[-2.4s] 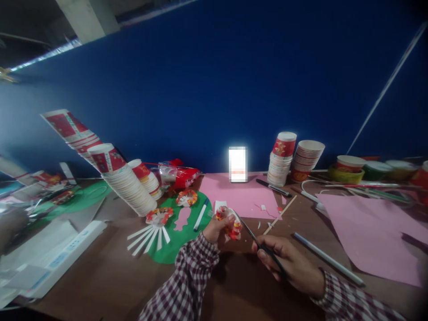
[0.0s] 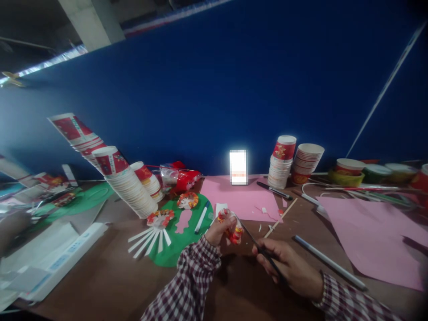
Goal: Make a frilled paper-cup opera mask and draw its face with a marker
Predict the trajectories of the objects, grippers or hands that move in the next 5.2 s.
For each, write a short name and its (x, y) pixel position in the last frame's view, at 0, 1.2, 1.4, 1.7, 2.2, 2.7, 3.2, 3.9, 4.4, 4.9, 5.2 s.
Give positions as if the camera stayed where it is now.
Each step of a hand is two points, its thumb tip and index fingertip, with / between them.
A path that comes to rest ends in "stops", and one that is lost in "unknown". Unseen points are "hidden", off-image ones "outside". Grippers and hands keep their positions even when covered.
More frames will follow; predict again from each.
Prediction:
frilled red and white paper-cup piece: (231, 226) (230, 224) (232, 225) (238, 228) (241, 231) stops
left hand: (236, 217)/(234, 223) (231, 217)/(232, 223) (234, 217)/(235, 222) (240, 221)/(239, 228) (245, 222)/(244, 233) (245, 222)/(245, 228) (246, 221)/(244, 229) (244, 221)/(244, 229) (244, 221)/(242, 228) (247, 223)/(247, 229) (246, 222)/(246, 229)
right hand: (256, 256)/(256, 258) (263, 259)/(257, 256) (264, 256)/(256, 254) (263, 254)/(255, 249) (263, 252)/(254, 248) (262, 251)/(253, 246) (261, 251)/(254, 248) (260, 247)/(258, 251) (260, 247)/(259, 252) (260, 251)/(258, 250) (259, 247)/(258, 251)

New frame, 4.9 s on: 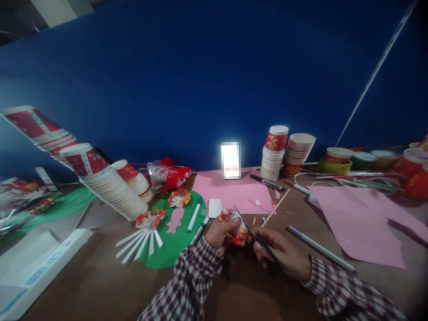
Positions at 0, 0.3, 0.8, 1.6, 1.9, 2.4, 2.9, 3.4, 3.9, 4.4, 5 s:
black-handled scissors: (254, 237) (254, 237) (254, 237) (254, 238) (254, 237) (254, 237) (254, 237) (251, 237) (252, 238) (258, 225) (259, 236)
right hand: (254, 247)/(252, 245) (254, 243)/(253, 246) (254, 245)/(253, 247) (255, 245)/(253, 248) (254, 244)/(253, 248) (253, 244)/(253, 248) (252, 246)/(253, 247) (251, 246)/(252, 248) (249, 247)/(250, 250) (256, 234)/(249, 222) (260, 241)/(256, 240)

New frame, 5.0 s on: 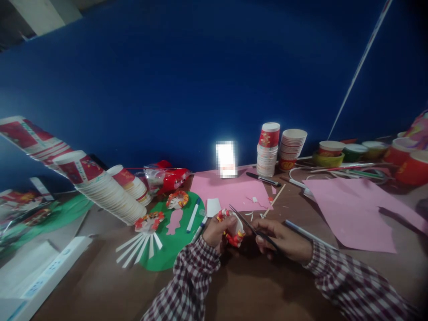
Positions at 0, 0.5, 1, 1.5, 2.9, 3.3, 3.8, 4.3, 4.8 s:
frilled red and white paper-cup piece: (231, 229) (234, 230) (233, 230) (232, 223) (224, 221) (225, 220) (224, 220) (221, 222) (227, 226)
black-handled scissors: (255, 232) (256, 232) (255, 231) (258, 222) (256, 236) (255, 235) (255, 235) (248, 232) (250, 232)
left hand: (236, 216)/(237, 222) (239, 219)/(240, 226) (239, 220)/(238, 225) (235, 218)/(234, 215) (229, 211)/(228, 218) (229, 211)/(225, 217) (228, 211)/(224, 215) (224, 214)/(221, 216) (231, 221)/(226, 217)
right hand: (256, 236)/(252, 236) (260, 236)/(253, 238) (257, 235)/(254, 239) (253, 228)/(257, 219) (258, 244)/(250, 240) (258, 242)/(251, 240) (255, 244)/(247, 239) (258, 246)/(248, 238) (259, 247)/(246, 233)

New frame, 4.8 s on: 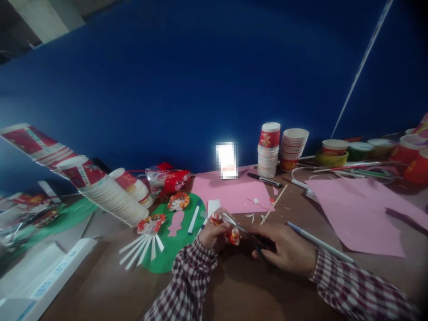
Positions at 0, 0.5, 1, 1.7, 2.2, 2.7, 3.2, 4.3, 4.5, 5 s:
frilled red and white paper-cup piece: (227, 229) (231, 229) (230, 229) (230, 228) (230, 228) (233, 230) (233, 230) (235, 232) stops
left hand: (231, 224)/(226, 219) (237, 225)/(233, 221) (236, 224)/(232, 222) (235, 223)/(232, 221) (235, 223)/(232, 221) (239, 227)/(236, 223) (239, 227)/(236, 224) (242, 230)/(239, 226) stops
right hand: (259, 251)/(246, 236) (257, 252)/(246, 233) (256, 252)/(249, 241) (255, 248)/(254, 244) (255, 248)/(254, 245) (255, 251)/(251, 242) (255, 251)/(251, 246) stops

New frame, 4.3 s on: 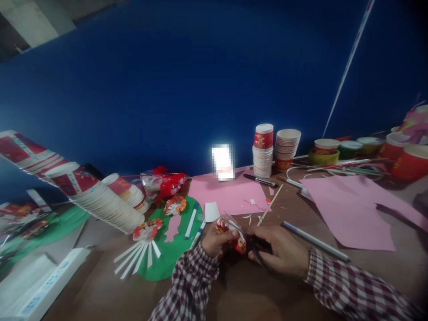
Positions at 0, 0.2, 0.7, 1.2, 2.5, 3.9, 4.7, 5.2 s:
frilled red and white paper-cup piece: (232, 235) (232, 235) (233, 235) (232, 235) (232, 236) (244, 239) (239, 223) (234, 224)
black-handled scissors: (248, 237) (248, 238) (248, 237) (248, 238) (248, 237) (257, 218) stops
left hand: (239, 232)/(236, 228) (238, 232)/(235, 227) (240, 234)/(236, 229) (239, 235)/(236, 229) (239, 233)/(237, 225) (248, 237)/(245, 226) (240, 224)/(241, 210) (236, 222)/(234, 212)
right hand: (253, 254)/(249, 245) (253, 253)/(252, 249) (252, 255)/(251, 247) (251, 253)/(251, 247) (252, 251)/(248, 242) (251, 233)/(250, 218) (250, 231)/(250, 218) (249, 226)/(253, 216)

